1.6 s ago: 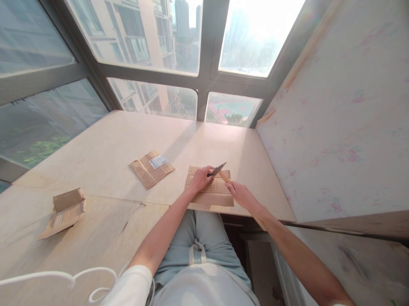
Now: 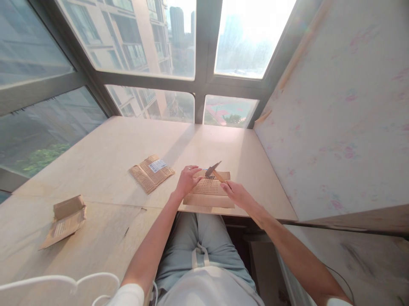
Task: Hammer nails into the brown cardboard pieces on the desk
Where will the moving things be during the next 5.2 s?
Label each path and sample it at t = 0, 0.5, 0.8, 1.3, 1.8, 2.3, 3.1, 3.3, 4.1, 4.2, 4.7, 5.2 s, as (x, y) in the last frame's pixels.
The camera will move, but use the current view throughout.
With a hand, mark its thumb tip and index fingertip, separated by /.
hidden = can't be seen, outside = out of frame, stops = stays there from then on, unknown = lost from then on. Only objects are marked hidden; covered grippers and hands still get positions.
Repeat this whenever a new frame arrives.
hammer with wooden handle: (226, 185) (225, 184) (226, 184) (224, 185) (227, 184) (226, 184) (235, 187) (240, 189) (246, 207) (246, 208) (250, 210) (256, 212)
small dark nail: (144, 209) (144, 209) (144, 209) (144, 209) (144, 209) (144, 209) (144, 209) (144, 209) (144, 209) (144, 209) (138, 205) (205, 171)
left hand: (203, 176)/(203, 170) (205, 177)/(207, 176) (205, 177)/(208, 178) (205, 176)/(207, 179) (206, 177)/(208, 178) (205, 176)/(208, 178) (186, 174)/(188, 171) (154, 192)/(154, 188) (129, 224)/(130, 219) (132, 219)/(132, 213) (139, 205)/(140, 206) (202, 172)/(204, 172)
right hand: (222, 183)/(224, 192) (219, 179)/(220, 187) (220, 180)/(221, 189) (219, 183)/(221, 190) (220, 182)/(222, 190) (220, 182)/(221, 190) (230, 182)/(233, 192) (234, 186)/(237, 195) (241, 202)/(244, 211) (241, 203)/(244, 213) (244, 205)/(247, 215) (251, 206)/(251, 217)

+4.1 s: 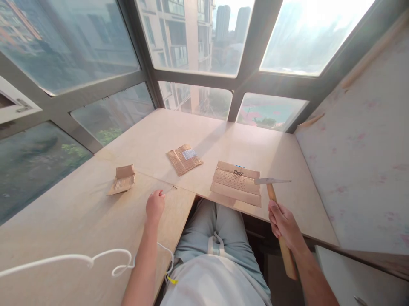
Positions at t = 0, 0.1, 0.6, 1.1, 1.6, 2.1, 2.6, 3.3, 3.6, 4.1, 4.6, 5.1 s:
hammer with wooden handle: (275, 208) (275, 209) (279, 212) (287, 216) (290, 215) (285, 214) (284, 217) (282, 215) (281, 215) (279, 207) (268, 189) (263, 186)
small dark nail: (174, 187) (174, 187) (172, 181) (236, 163) (249, 169) (246, 171) (247, 171) (246, 171) (246, 171) (245, 171) stops
left hand: (163, 195)/(163, 192) (165, 192)/(165, 187) (172, 181)/(173, 183) (234, 164)/(235, 165) (247, 170)/(250, 169) (246, 172)/(249, 170) stops
right hand: (271, 201)/(271, 212) (270, 202)/(271, 213) (274, 205)/(274, 216) (282, 208)/(280, 220) (287, 208)/(283, 220) (282, 208)/(279, 219) (280, 210)/(279, 221) (278, 207)/(276, 219) (277, 208)/(275, 219) (277, 201)/(274, 212) (263, 182)/(264, 193) (258, 183)/(258, 191)

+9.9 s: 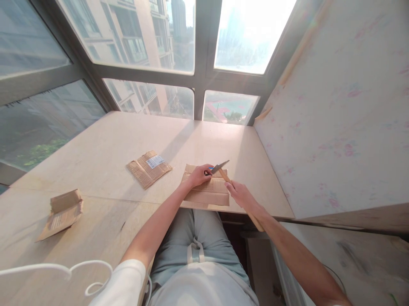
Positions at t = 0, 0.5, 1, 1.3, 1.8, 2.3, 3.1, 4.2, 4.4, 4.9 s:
hammer with wooden handle: (231, 184) (236, 185) (235, 186) (235, 187) (235, 187) (231, 185) (220, 181) stops
left hand: (210, 176)/(215, 168) (210, 176)/(215, 167) (205, 176)/(210, 166) (203, 176)/(210, 167) (203, 174)/(209, 168) (203, 174)/(208, 168) (204, 174)/(205, 162) stops
right hand: (226, 182)/(229, 190) (231, 181)/(235, 191) (231, 183)/(234, 192) (230, 184)/(234, 194) (229, 184)/(233, 194) (226, 182)/(229, 192) (215, 180)/(215, 186) (216, 179)/(219, 188) (217, 177)/(220, 186) (217, 178)/(222, 187)

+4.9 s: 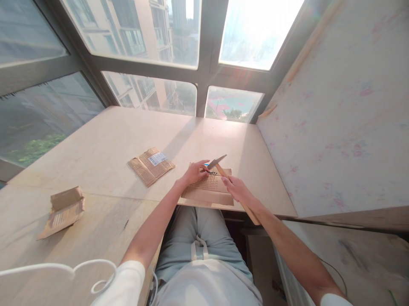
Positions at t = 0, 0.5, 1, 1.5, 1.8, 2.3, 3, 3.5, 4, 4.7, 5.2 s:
hammer with wooden handle: (228, 180) (228, 182) (245, 190) (243, 217) (190, 220) (138, 229) (133, 225) (136, 225) stops
left hand: (209, 174)/(211, 161) (209, 174)/(213, 164) (205, 174)/(208, 162) (190, 214)/(188, 208) (189, 217)/(191, 212) (137, 209)/(141, 217) (133, 211)/(133, 213) (138, 218)/(132, 217) (138, 219)/(131, 217) (126, 226)/(117, 221) (122, 228)/(123, 230)
right hand: (223, 177)/(227, 186) (223, 178)/(227, 187) (240, 183)/(242, 193) (240, 216)/(233, 215) (189, 228)/(183, 208) (191, 238)/(187, 226) (213, 229)/(210, 223) (220, 224)/(217, 220) (222, 218)/(220, 215) (223, 223)/(221, 218) (182, 229)/(180, 230)

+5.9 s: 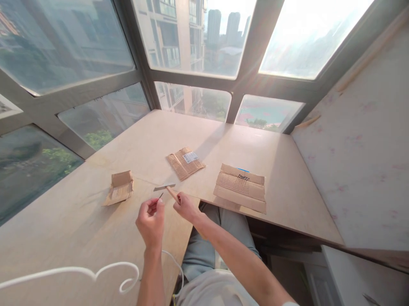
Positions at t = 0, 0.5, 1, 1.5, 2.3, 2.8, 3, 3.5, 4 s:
hammer with wooden handle: (181, 203) (268, 209) (291, 225) (289, 224) (286, 225) (285, 224) (283, 224) (284, 218) (273, 195)
small dark nail: (160, 197) (226, 174) (253, 173) (252, 177) stops
left hand: (161, 200)/(158, 200) (224, 174)/(222, 173) (252, 175)/(253, 176) (251, 177)/(254, 179) (250, 177)/(252, 179) (249, 178)/(252, 179) (250, 179)/(252, 179) (251, 178)/(252, 178) (250, 179)/(253, 176)
right hand: (178, 203)/(176, 202) (265, 201)/(260, 198) (290, 214)/(285, 215) (287, 214)/(283, 216) (285, 214)/(281, 215) (283, 212)/(280, 214) (282, 212)/(279, 214) (283, 209)/(279, 210) (269, 192)/(268, 196)

